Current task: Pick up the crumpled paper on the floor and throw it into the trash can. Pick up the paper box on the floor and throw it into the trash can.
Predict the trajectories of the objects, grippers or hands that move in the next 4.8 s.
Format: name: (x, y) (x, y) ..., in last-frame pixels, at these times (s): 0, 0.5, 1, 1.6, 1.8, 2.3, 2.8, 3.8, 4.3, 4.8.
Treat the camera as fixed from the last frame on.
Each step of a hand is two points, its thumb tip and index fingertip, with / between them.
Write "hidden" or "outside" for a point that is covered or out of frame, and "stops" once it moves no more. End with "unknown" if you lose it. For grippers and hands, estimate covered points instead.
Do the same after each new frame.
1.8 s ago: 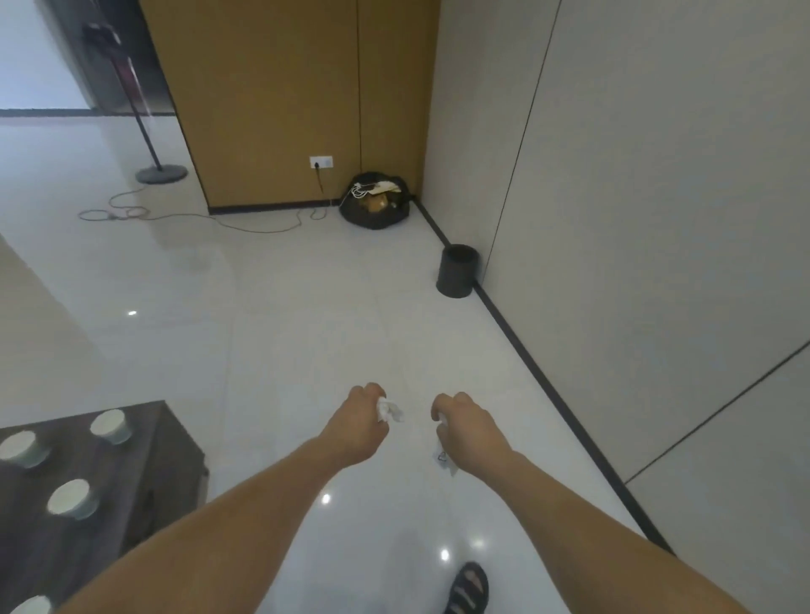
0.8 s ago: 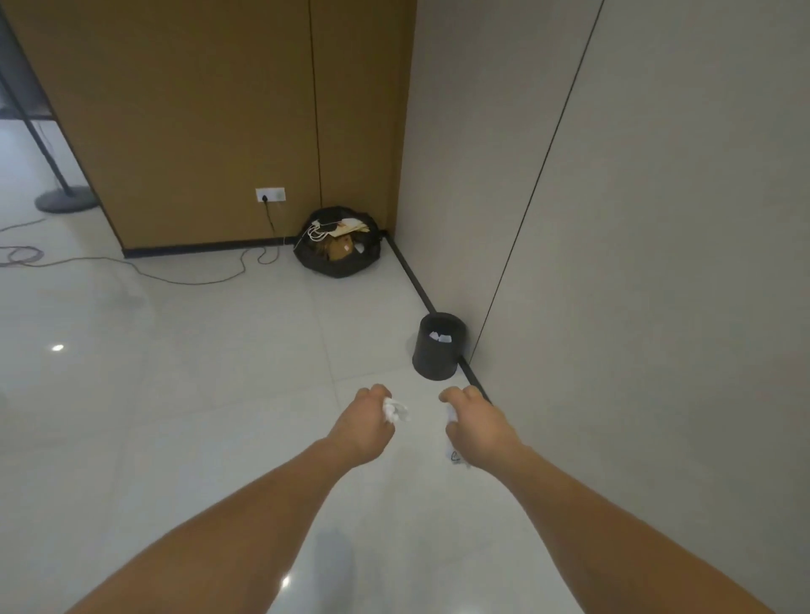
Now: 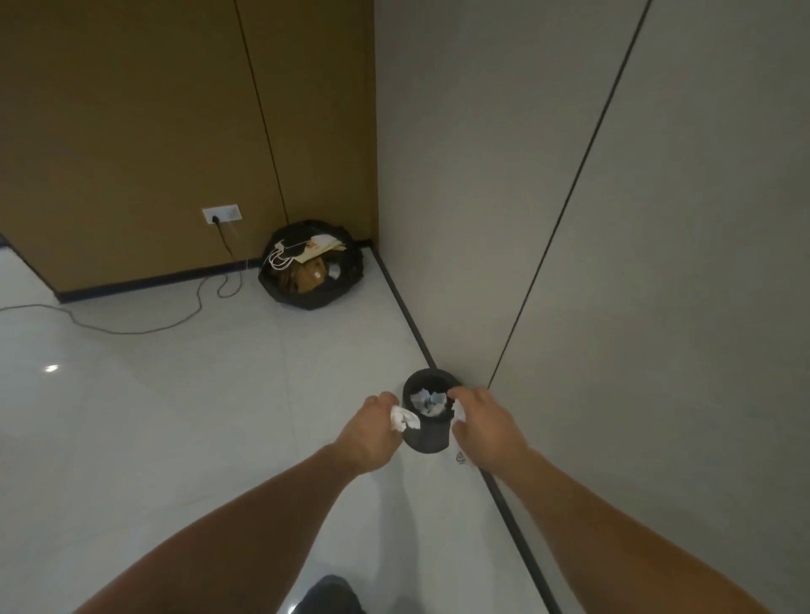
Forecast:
white crumpled paper: (404, 419) (419, 342) (432, 396) hidden hidden hidden hidden hidden hidden hidden
crumpled white printed wrapper: (459, 415) (451, 365) (439, 402) (435, 411) (435, 411) (435, 411) hidden hidden hidden hidden
left hand: (397, 426)/(395, 405) (414, 345)/(415, 331) (430, 400)/(429, 384) (417, 368)/(407, 351) (400, 336)/(387, 322) (341, 341)/(310, 332) (228, 587)/outside unknown
right hand: (460, 419)/(449, 393) (442, 343)/(445, 326) (431, 394)/(436, 369) (427, 367)/(430, 351) (412, 339)/(415, 322) (367, 329)/(353, 308) (258, 512)/(208, 502) unknown

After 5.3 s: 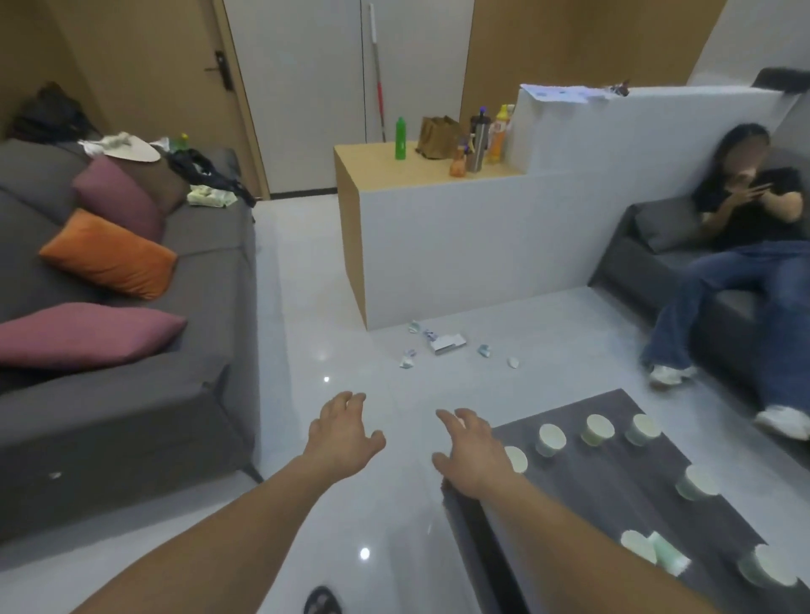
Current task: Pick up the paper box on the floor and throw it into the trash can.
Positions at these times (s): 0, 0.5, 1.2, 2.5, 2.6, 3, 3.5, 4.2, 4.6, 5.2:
crushed white and blue paper cup: (406, 363) (406, 363) (406, 363) (402, 366) (400, 365) (392, 357) (381, 354) (345, 269) (320, 265) (255, 428)
small lilac crumpled paper: (411, 353) (411, 353) (411, 353) (411, 353) (411, 353) (411, 353) (403, 355) (366, 261) (337, 255) (243, 374)
left hand: (380, 429)/(359, 391) (368, 311)/(356, 293) (386, 257)/(376, 250) (395, 364)/(387, 363) (395, 362)/(387, 362) (397, 355)/(394, 358) (383, 355)/(378, 353) (348, 269)/(342, 270) (324, 265)/(313, 267) (260, 420)/(241, 439)
right hand: (436, 450)/(440, 408) (407, 334)/(413, 311) (414, 265)/(415, 254) (405, 368)/(405, 362) (402, 368)/(402, 362) (398, 361)/(397, 351) (402, 355)/(400, 353) (369, 261)/(366, 263) (334, 252)/(333, 256) (248, 373)/(232, 384)

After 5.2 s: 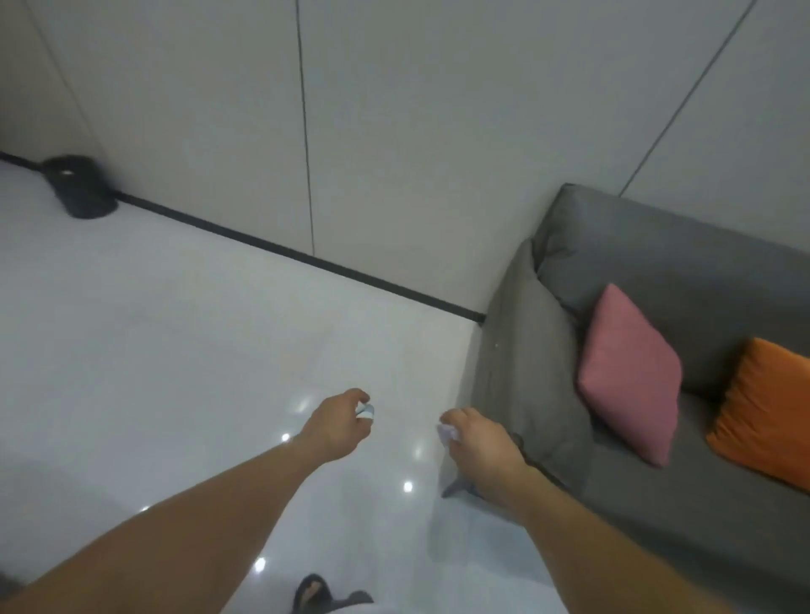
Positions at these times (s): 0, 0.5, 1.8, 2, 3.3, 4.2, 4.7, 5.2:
crushed white and blue paper cup: (364, 411) (197, 315) outside outside outside hidden hidden hidden
small lilac crumpled paper: (447, 432) (259, 306) (2, 108) outside outside hidden hidden hidden
left hand: (369, 419)/(367, 401) (198, 315)/(194, 304) outside outside outside (42, 158)/(43, 158) (5, 81)/(11, 81) outside/(18, 41)
right hand: (447, 438)/(443, 419) (261, 305)/(255, 300) (6, 107)/(9, 114) outside outside/(3, 79) (59, 163)/(63, 164) (17, 86)/(29, 85) (4, 54)/(25, 51)

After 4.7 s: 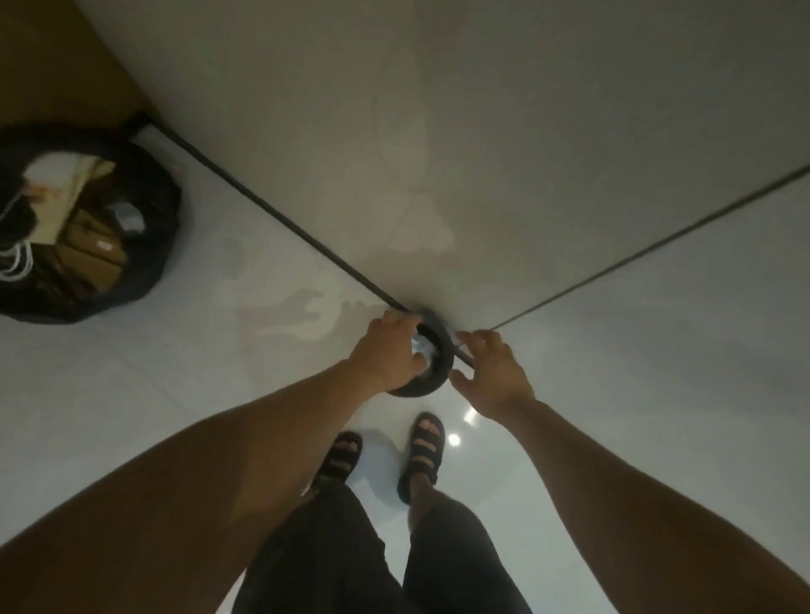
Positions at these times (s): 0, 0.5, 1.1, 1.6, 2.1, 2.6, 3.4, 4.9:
left hand: (425, 353)/(419, 314) (616, 522)/(635, 444) outside outside unknown
right hand: (451, 367)/(460, 329) (635, 600)/(688, 551) outside outside unknown

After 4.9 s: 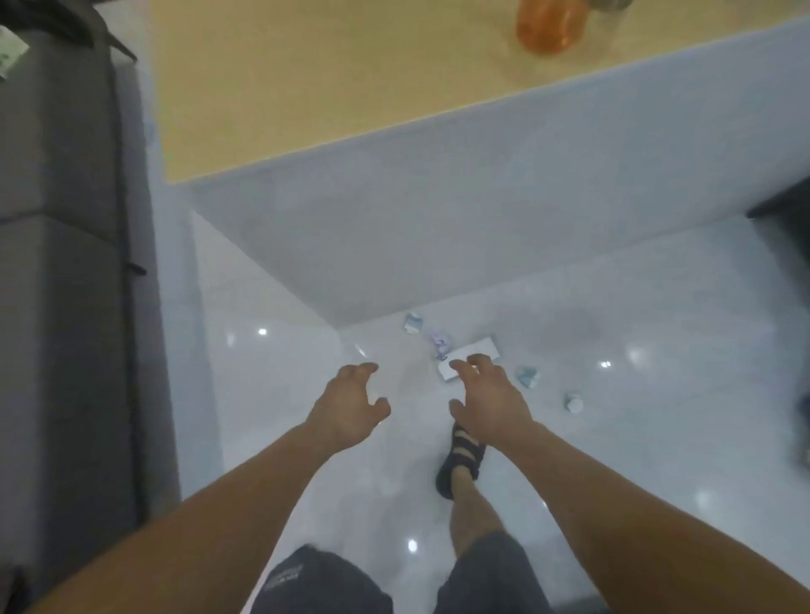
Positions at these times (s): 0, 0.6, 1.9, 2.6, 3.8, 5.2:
purple patterned crumpled paper ball: (440, 343) (440, 343) (388, 376) (351, 388) outside hidden
crushed blue and white paper cup: (413, 324) (413, 324) (413, 324) (383, 363) outside hidden
left hand: (385, 400)/(373, 364) (412, 367)/(403, 352) (395, 377)/(383, 364) (353, 391)/(340, 372) outside unknown
right hand: (454, 397)/(453, 359) (438, 352)/(431, 333) (402, 345)/(402, 324) (381, 373)/(376, 360) outside unknown

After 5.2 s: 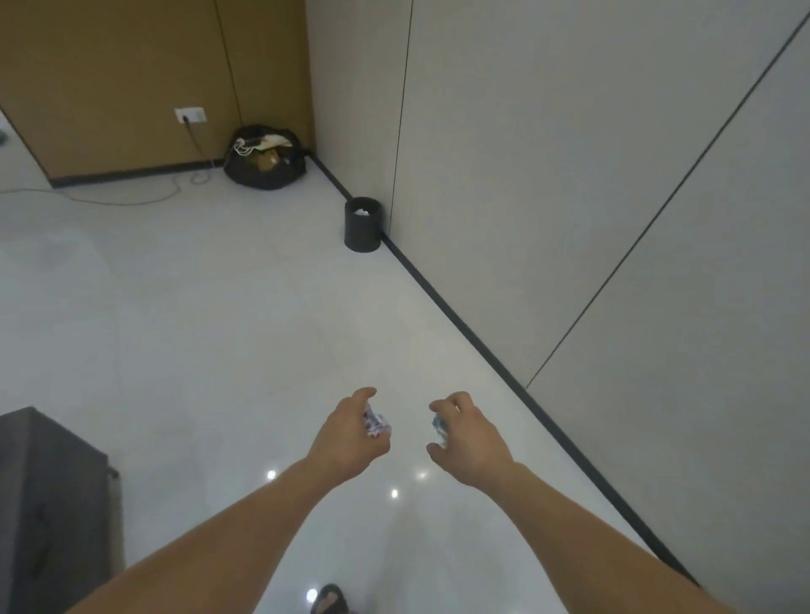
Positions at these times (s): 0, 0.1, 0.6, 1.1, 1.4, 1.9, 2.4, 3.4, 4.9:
purple patterned crumpled paper ball: (375, 422) (362, 382) (351, 246) (335, 179) (324, 151) (343, 126) (347, 135) hidden hidden
crushed blue and white paper cup: (440, 427) (429, 390) (395, 248) (368, 179) (353, 153) (364, 128) (366, 137) hidden hidden
left hand: (390, 430)/(376, 388) (373, 388)/(363, 355) (359, 247)/(350, 231) (341, 180)/(333, 168) (330, 153)/(323, 144) (348, 127)/(342, 121) (351, 134)/(348, 134) (360, 203)/(355, 200) (387, 152)/(408, 151)
right hand: (426, 441)/(431, 402) (417, 403)/(422, 370) (388, 261)/(388, 243) (363, 190)/(363, 176) (349, 164)/(351, 153) (360, 135)/(361, 129) (361, 142)/(365, 139) (366, 211)/(368, 203) (385, 161)/(406, 162)

